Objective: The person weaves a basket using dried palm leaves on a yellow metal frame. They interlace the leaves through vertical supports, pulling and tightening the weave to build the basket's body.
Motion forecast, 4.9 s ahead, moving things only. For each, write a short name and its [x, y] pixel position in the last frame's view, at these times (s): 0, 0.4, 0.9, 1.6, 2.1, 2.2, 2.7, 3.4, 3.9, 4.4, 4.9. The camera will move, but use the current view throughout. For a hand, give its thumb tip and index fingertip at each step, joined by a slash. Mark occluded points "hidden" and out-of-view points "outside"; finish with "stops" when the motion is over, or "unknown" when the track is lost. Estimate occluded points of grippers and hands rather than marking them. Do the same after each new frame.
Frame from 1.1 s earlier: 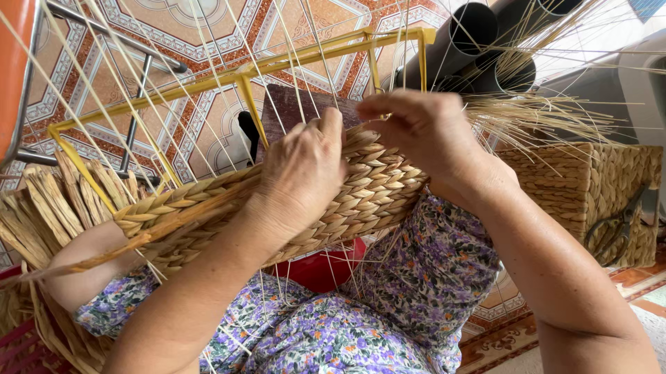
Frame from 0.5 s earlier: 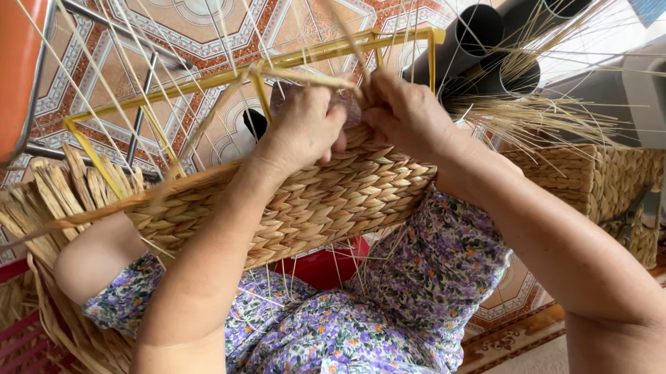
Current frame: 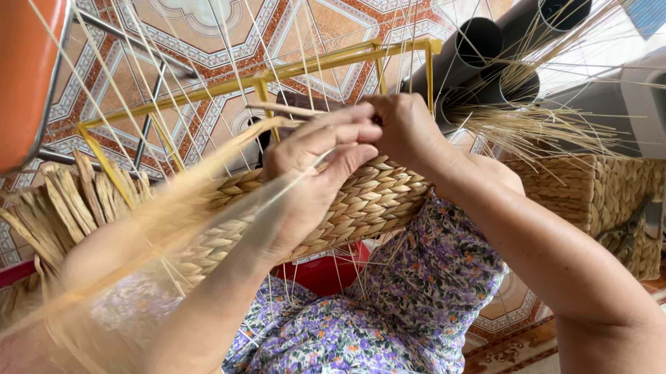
long dried palm leaf strand: [161, 208] [155, 295] [129, 205] [160, 189] [199, 64] [213, 61] [155, 61] [157, 271] [149, 244] [150, 296] [122, 320]
long dried palm leaf strand: [286, 109] [160, 190] hidden hidden [177, 224] [186, 224] [310, 183] [246, 128] [174, 66] [149, 131] [184, 209]
left hand: [369, 149]/[367, 129] [321, 157]/[312, 141] [304, 162]/[299, 152] [317, 121]/[317, 134] [333, 111]/[337, 125] [335, 94]/[333, 104] [310, 111]/[292, 74] [317, 163]/[310, 143] [327, 132]/[297, 123] [330, 152]/[327, 145] [308, 195]/[288, 151]
right hand: [355, 122]/[360, 111] [357, 119]/[363, 107] [343, 152]/[340, 127] [345, 130]/[347, 123] [357, 118]/[360, 110] [361, 113]/[360, 104] [338, 126]/[328, 123] [350, 99]/[360, 88] [321, 129]/[325, 117] [325, 132]/[328, 128] [324, 130]/[326, 123]

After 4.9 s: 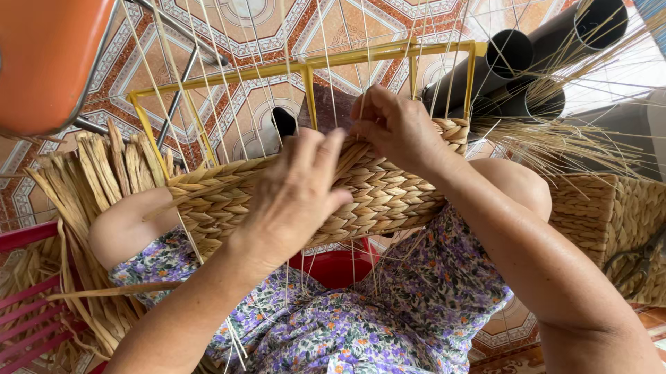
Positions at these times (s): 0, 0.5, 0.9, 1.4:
long dried palm leaf strand: [146, 288] [317, 132] [327, 54] [225, 198]
long dried palm leaf strand: [213, 187] [313, 156] [322, 166] [310, 198]
left hand: [338, 185]/[325, 140] [311, 136]/[299, 119] [336, 111]/[338, 107] [294, 164]/[279, 152]
right hand: [358, 124]/[360, 118] [340, 144]/[344, 132] [361, 124]/[354, 116] [343, 125]/[346, 119]

